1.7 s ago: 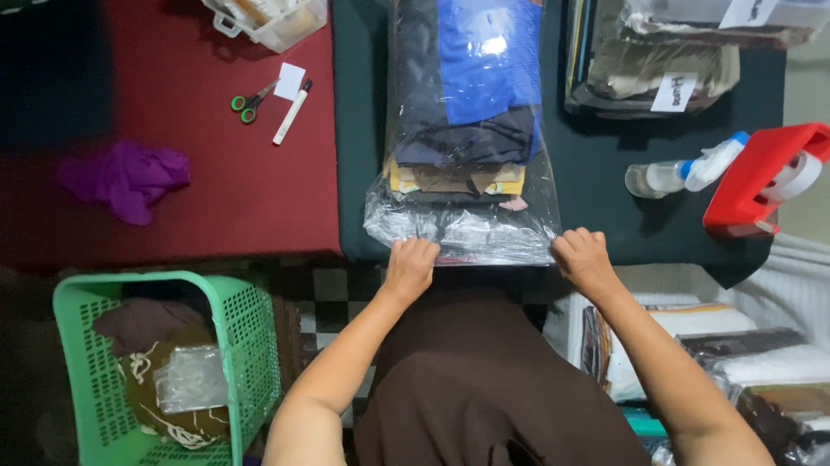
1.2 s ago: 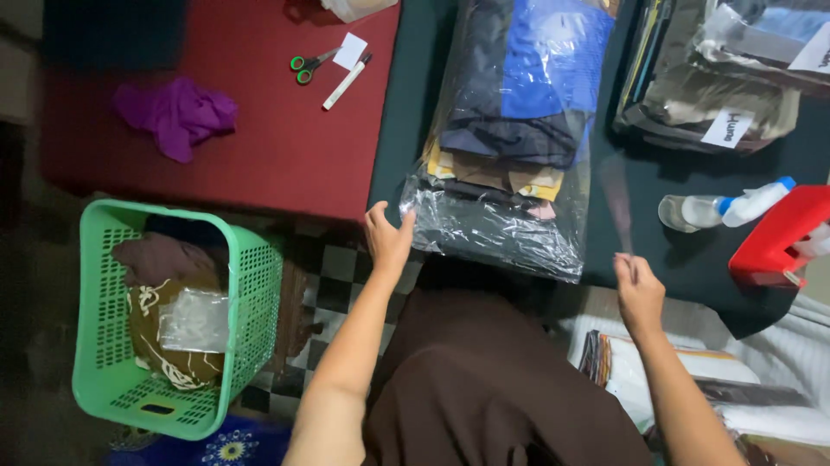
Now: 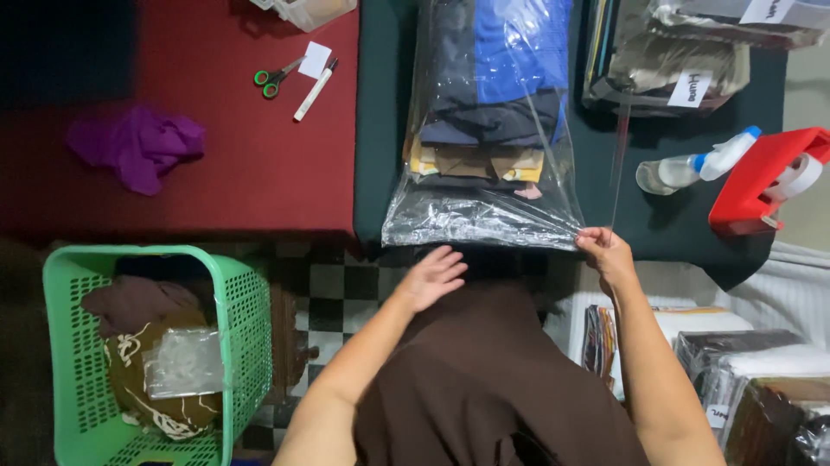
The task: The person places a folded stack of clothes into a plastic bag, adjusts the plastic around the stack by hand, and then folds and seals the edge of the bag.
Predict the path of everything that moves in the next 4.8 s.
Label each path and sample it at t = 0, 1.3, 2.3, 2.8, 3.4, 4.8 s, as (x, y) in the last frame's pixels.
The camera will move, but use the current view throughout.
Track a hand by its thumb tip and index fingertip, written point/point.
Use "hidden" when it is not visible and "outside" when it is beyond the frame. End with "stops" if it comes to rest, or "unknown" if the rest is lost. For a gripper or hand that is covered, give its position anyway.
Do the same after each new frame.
thin clear plastic strip: (620, 162) (600, 166) (507, 234) (514, 237) (519, 244) (520, 244)
left hand: (442, 264)/(450, 247) (456, 237)/(461, 227) (452, 235)/(461, 229) (449, 233)/(458, 226) stops
right hand: (580, 239)/(583, 236) (576, 248)/(579, 240) (536, 249)/(530, 227) (539, 256)/(539, 227) (577, 239)/(569, 243) (546, 267)/(553, 251)

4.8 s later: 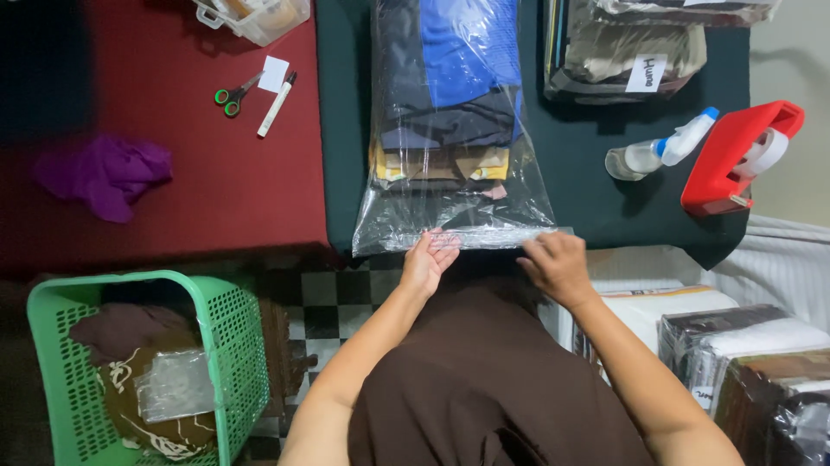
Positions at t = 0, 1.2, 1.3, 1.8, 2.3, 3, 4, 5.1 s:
left hand: (425, 233)/(440, 229) (423, 248)/(425, 232) (420, 247)/(427, 235) (413, 247)/(421, 242) (420, 244)/(422, 240) (408, 233)/(412, 230) (406, 231)/(416, 230) (399, 231)/(413, 227)
right hand: (525, 258)/(529, 242) (520, 247)/(507, 234) (521, 247)/(508, 234) (529, 248)/(514, 235) (556, 241)/(540, 229) (557, 236)/(551, 230) (538, 253)/(541, 230) (545, 243)/(540, 229)

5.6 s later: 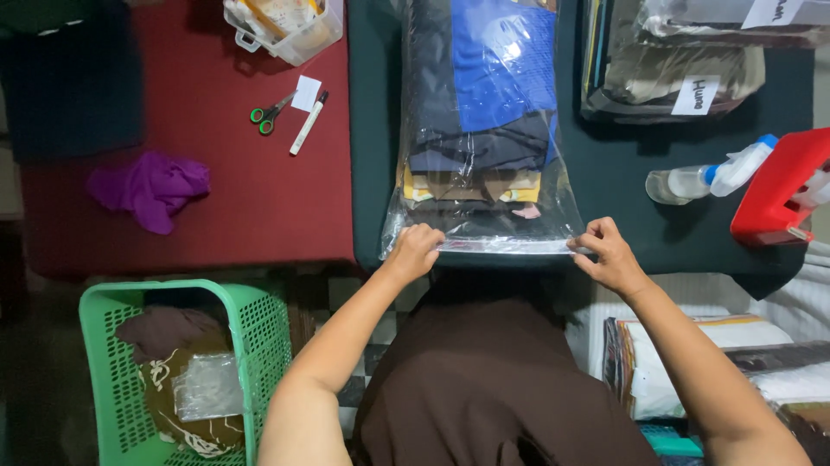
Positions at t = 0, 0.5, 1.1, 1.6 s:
right hand: (574, 257)/(572, 245) (580, 253)/(576, 242) (586, 248)/(576, 240) (590, 248)/(579, 238)

